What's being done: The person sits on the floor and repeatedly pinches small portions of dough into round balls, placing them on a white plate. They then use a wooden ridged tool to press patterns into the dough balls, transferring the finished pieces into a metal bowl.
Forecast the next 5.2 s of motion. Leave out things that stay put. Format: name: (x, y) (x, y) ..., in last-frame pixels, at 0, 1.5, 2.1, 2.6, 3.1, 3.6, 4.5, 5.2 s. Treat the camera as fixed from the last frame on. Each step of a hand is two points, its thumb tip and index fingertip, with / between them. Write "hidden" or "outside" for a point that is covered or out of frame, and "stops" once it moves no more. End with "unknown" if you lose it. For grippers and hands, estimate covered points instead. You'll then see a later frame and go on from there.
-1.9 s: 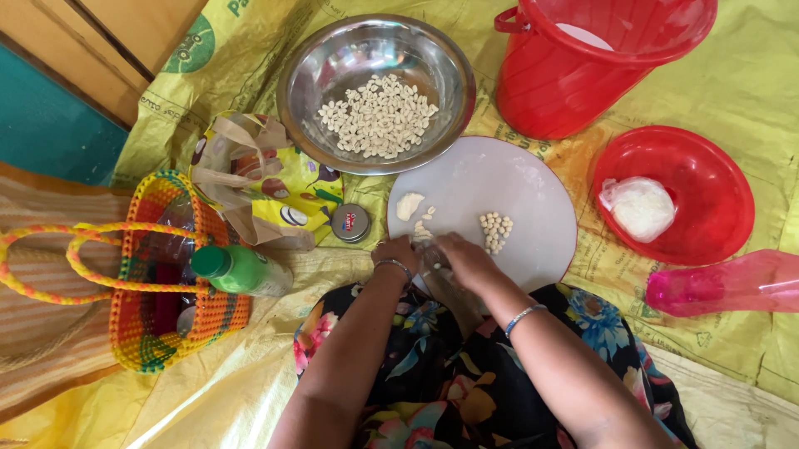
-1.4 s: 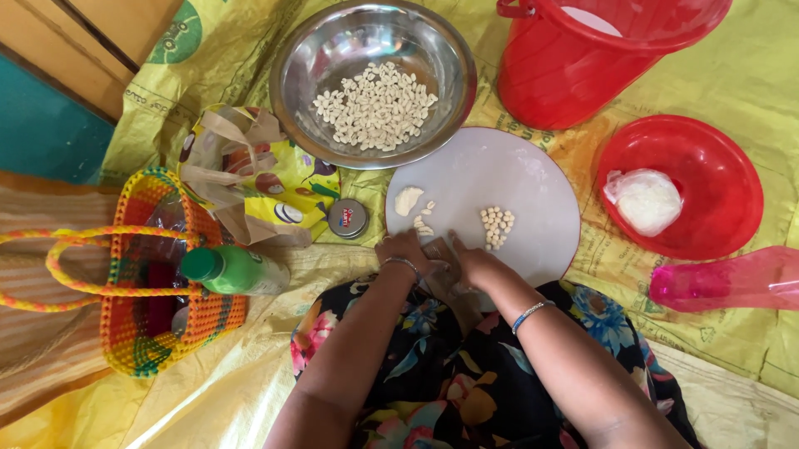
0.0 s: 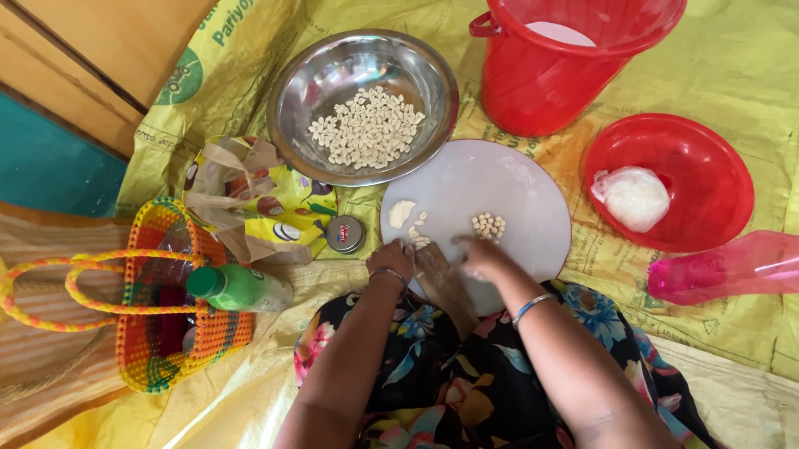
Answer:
left hand: (414, 248)/(403, 250) (419, 260)/(418, 250) (435, 276)/(417, 248) (434, 261)/(419, 238) (422, 247)/(412, 243) (410, 238)/(406, 242) (414, 249)/(406, 245) (434, 268)/(415, 236)
right hand: (466, 272)/(456, 235) (446, 267)/(436, 256) (457, 297)/(451, 238) (451, 301)/(449, 237) (452, 297)/(447, 238) (453, 289)/(449, 240) (431, 261)/(430, 263) (458, 299)/(451, 235)

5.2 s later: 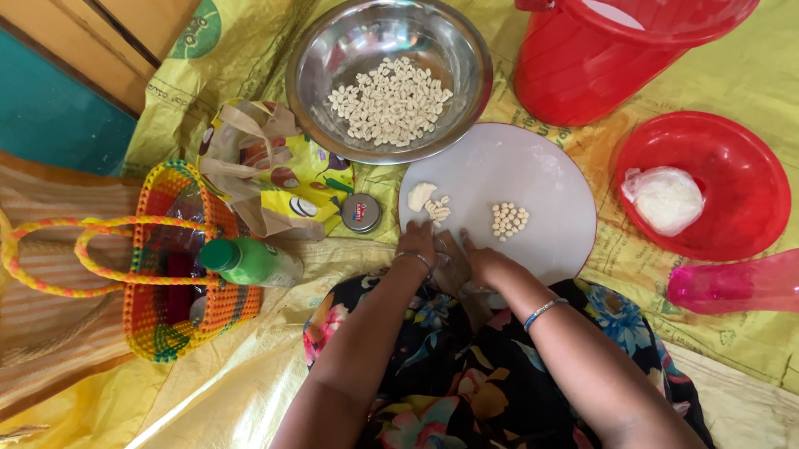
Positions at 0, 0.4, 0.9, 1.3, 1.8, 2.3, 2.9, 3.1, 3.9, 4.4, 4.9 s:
small dough ball: (441, 251) (441, 247) (432, 231) hidden hidden hidden hidden hidden hidden hidden hidden
small dough ball: hidden hidden hidden hidden (454, 254) hidden hidden hidden (446, 230) hidden hidden
small dough ball: hidden hidden hidden hidden hidden hidden hidden hidden hidden (490, 219) (457, 248)
left hand: (446, 259)/(428, 224) (443, 243)/(429, 228) (424, 222)/(413, 223) (433, 231)/(428, 229) (432, 240)/(425, 233) (452, 264)/(427, 229) (446, 258)/(431, 224) (447, 256)/(431, 227) (438, 226)/(433, 221) (440, 239)/(431, 219) (447, 228)/(435, 225)
right hand: (469, 293)/(466, 227) (468, 291)/(464, 227) (488, 260)/(477, 230) (496, 244)/(495, 240) (458, 258)/(453, 253) (467, 284)/(465, 229) (468, 285)/(461, 224) (465, 286)/(459, 224) (490, 232)/(487, 218) (489, 233)/(486, 222) (469, 262)/(463, 218)

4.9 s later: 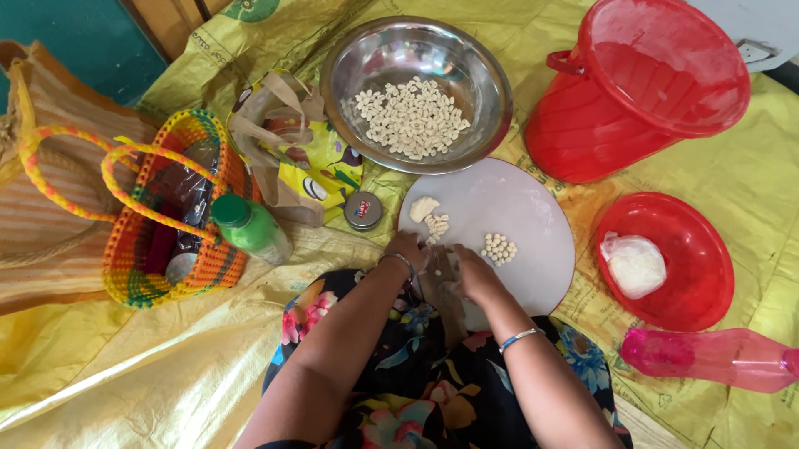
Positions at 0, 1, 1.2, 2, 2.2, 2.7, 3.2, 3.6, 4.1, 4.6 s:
small dough ball: (438, 272) (433, 259) (432, 257) hidden hidden hidden hidden hidden hidden hidden
small dough ball: hidden hidden hidden hidden (479, 255) (437, 275) (435, 270) (434, 267) (429, 271) hidden
left hand: (432, 251)/(419, 244) (437, 265)/(421, 242) (435, 247)/(424, 237) (424, 252)/(426, 243) (426, 252)/(424, 247) (434, 254)/(421, 249) (435, 285)/(421, 243) (433, 256)/(424, 243) (433, 266)/(418, 247) (432, 280)/(419, 249)
right hand: (447, 288)/(451, 245) (445, 300)/(448, 242) (443, 302)/(450, 242) (483, 270)/(483, 253) (478, 265)/(474, 257) (448, 290)/(446, 247) (448, 302)/(454, 244) stops

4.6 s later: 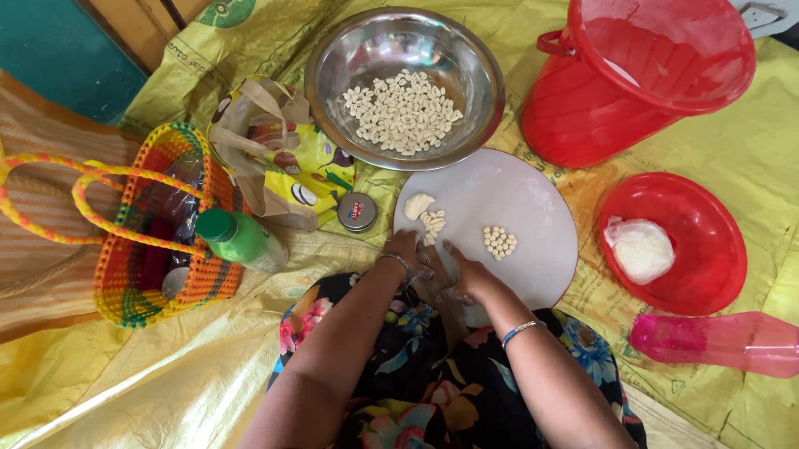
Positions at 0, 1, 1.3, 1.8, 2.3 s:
left hand: (431, 278)/(417, 247) (425, 242)/(419, 244) (426, 253)/(426, 245) stops
right hand: (446, 300)/(449, 239) (493, 261)/(493, 234) (489, 261)/(489, 238) (488, 258)/(482, 248) (483, 256)/(475, 248)

